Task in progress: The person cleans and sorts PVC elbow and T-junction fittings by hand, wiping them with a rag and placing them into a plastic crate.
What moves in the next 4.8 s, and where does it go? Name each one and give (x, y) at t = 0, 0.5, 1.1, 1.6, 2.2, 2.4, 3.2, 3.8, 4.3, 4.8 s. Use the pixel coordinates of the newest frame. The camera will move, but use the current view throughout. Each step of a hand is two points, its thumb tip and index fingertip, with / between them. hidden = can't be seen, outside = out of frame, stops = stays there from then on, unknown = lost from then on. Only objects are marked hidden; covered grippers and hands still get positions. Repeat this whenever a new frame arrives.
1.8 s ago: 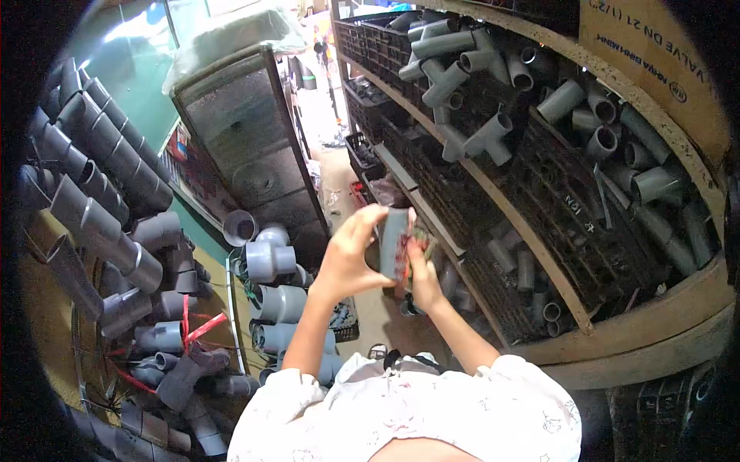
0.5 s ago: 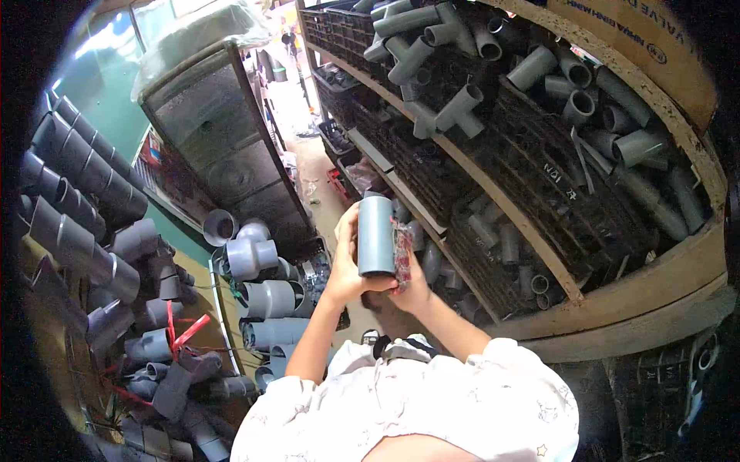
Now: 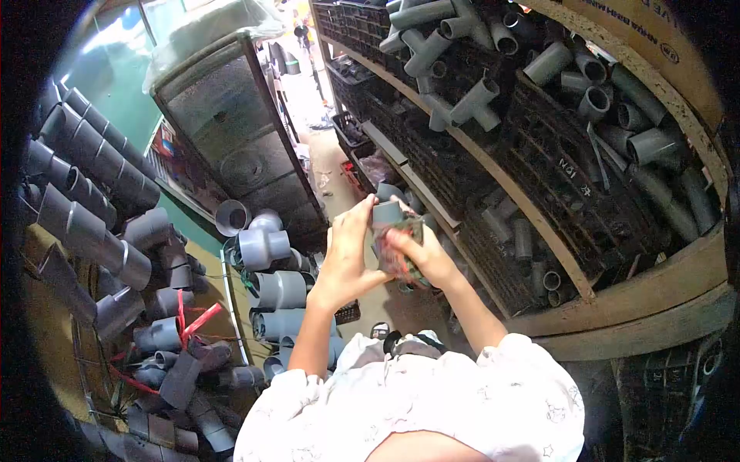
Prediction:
gray PVC straight coupling: (390, 236) (393, 244) (400, 249) (402, 255) (389, 257) (362, 264) (464, 221) hidden hidden hidden
red and green patterned rag: (404, 254) (413, 243) (413, 242) (415, 241) (411, 221) (384, 287) (475, 311) (500, 346) (502, 349) (496, 349)
left hand: (391, 274)/(371, 200) (408, 277)/(373, 205) (415, 280)/(382, 203) (406, 289)/(385, 216) (408, 304)/(366, 213) (377, 245)/(370, 226) (470, 238)/(453, 199) (532, 218)/(533, 205) (516, 216)/(520, 201) (514, 202)/(512, 197)
right hand: (391, 231)/(395, 196) (412, 216)/(404, 177) (400, 235)/(400, 190) (409, 210)/(397, 177) (414, 206)/(384, 182) (403, 243)/(393, 217) (510, 285)/(483, 280) (533, 335)/(516, 324) stops

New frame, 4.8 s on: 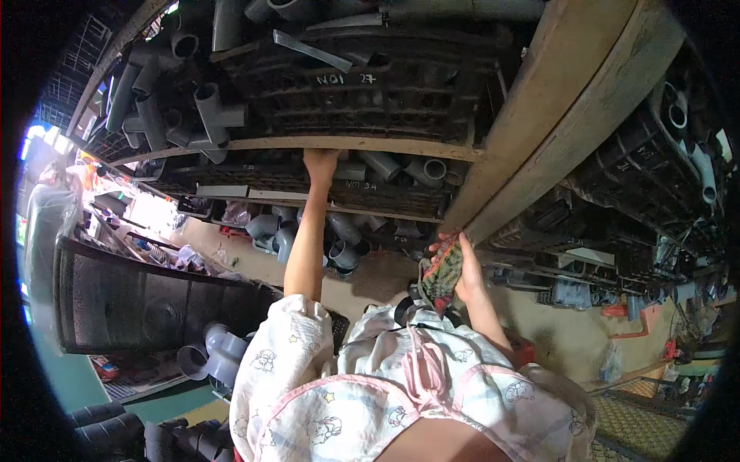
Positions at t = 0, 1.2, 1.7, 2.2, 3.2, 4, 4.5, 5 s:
gray PVC straight coupling: hidden (212, 357) (227, 344) (250, 330) (245, 319) (250, 313) (262, 316) (260, 314)
red and green patterned rag: (442, 271) (216, 331) (222, 329) (225, 300) (253, 300) (280, 300) stops
left hand: (339, 141)/(334, 138) (201, 360)/(189, 335) (208, 343)/(206, 324) (217, 331)/(220, 304) (229, 313)/(218, 298) (307, 330)/(212, 297) (317, 331)/(230, 287) (302, 331)/(226, 299)
right hand: (464, 232)/(441, 236) (216, 362)/(184, 299) (206, 325)/(184, 288) (209, 289)/(187, 257) (229, 285)/(218, 258) (261, 287)/(240, 297) (259, 287)/(242, 279) (253, 301)/(239, 284)

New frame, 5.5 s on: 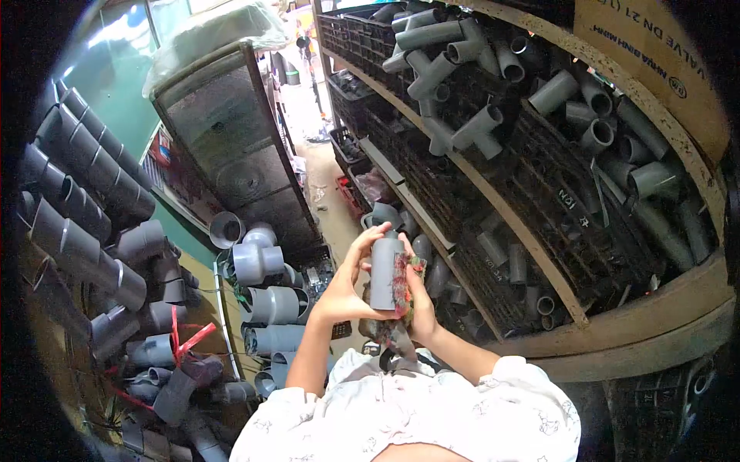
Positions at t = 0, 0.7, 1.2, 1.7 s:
gray PVC straight coupling: (386, 275) (403, 286) (405, 280) (377, 257)
red and green patterned rag: (404, 295) (430, 250) (431, 273) (388, 277)
left hand: (398, 316)/(380, 231) (413, 333)/(392, 242) (417, 335)/(402, 240) (388, 303)/(368, 219)
right hand: (408, 263)/(399, 238) (439, 244)/(419, 213) (428, 262)/(413, 232) (390, 245)/(370, 238)

